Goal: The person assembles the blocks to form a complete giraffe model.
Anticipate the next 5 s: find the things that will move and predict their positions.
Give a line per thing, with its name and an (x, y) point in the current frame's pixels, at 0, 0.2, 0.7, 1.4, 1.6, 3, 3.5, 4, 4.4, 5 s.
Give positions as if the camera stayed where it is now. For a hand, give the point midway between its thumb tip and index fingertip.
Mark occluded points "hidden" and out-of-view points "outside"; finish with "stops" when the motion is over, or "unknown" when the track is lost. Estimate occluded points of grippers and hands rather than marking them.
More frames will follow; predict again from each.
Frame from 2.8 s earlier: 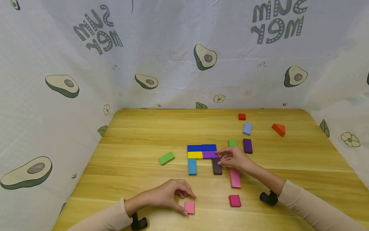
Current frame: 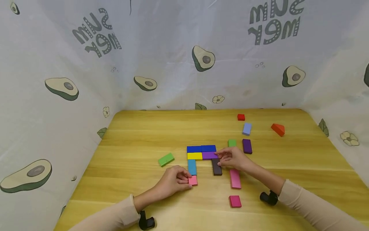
left hand: (199, 185) (198, 185) (198, 184) (198, 183) (198, 182) (199, 170) stops
right hand: (224, 161) (224, 161) (224, 161) (224, 160) (224, 161) (231, 156) (243, 168) (247, 188) (245, 198) (239, 204)

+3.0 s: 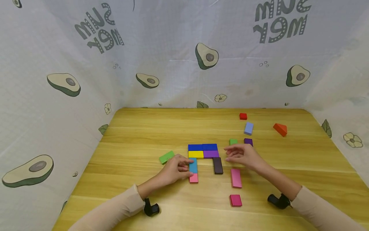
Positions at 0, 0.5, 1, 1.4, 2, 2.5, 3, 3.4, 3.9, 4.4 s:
magenta square block: (236, 200) (236, 200) (236, 200) (236, 200) (232, 199) (224, 194) (219, 189) (220, 182) (220, 178) (220, 178)
right hand: (233, 156) (245, 168) (249, 188) (246, 198) (240, 204) (232, 199) (227, 193) (228, 186) (230, 182) (230, 181)

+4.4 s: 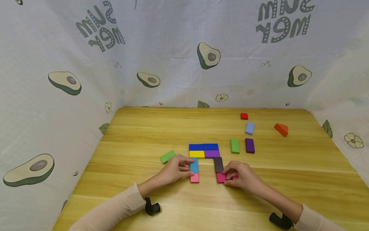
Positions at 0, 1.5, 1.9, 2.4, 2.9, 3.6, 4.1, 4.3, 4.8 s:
green rectangular block: (168, 157) (168, 157) (168, 157) (168, 156) (170, 156) (179, 154) (182, 153) stops
left hand: (201, 170) (198, 164) (183, 154) (174, 157) (176, 158) (185, 156) (188, 155) (188, 155) (194, 153)
right hand: (231, 181) (226, 159) stops

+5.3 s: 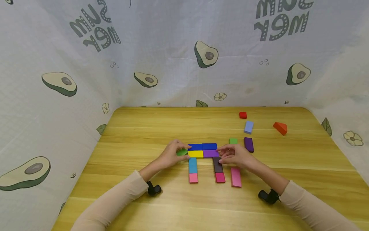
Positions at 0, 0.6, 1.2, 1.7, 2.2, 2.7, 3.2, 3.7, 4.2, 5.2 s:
green rectangular block: (234, 141) (234, 141) (234, 145) (231, 145) (227, 146) (223, 146) stops
right hand: (226, 157) (240, 142) (240, 145) (239, 146) (234, 147) (230, 147) (230, 147) (238, 150) (242, 170) (243, 179)

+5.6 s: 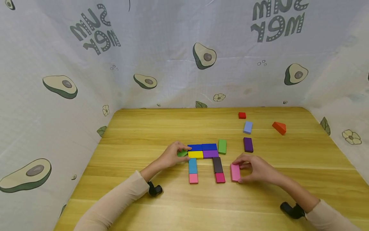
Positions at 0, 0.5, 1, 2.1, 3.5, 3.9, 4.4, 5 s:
pink rectangular block: (235, 172) (235, 163) (234, 154) (233, 141) (224, 133) stops
right hand: (242, 174) (243, 164) (242, 155) (242, 140) (233, 133) stops

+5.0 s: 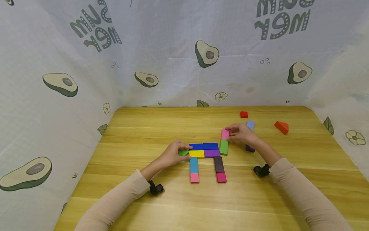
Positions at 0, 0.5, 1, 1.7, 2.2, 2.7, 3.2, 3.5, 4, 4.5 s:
dark purple rectangular block: (250, 148) (250, 148) (250, 148) (249, 144) (242, 141) (238, 137) (236, 131) (235, 127) (231, 123) (227, 122)
right hand: (234, 135) (235, 133) (252, 133) (256, 143) (249, 141) (245, 136) (243, 131) (242, 126) (238, 121) (235, 121)

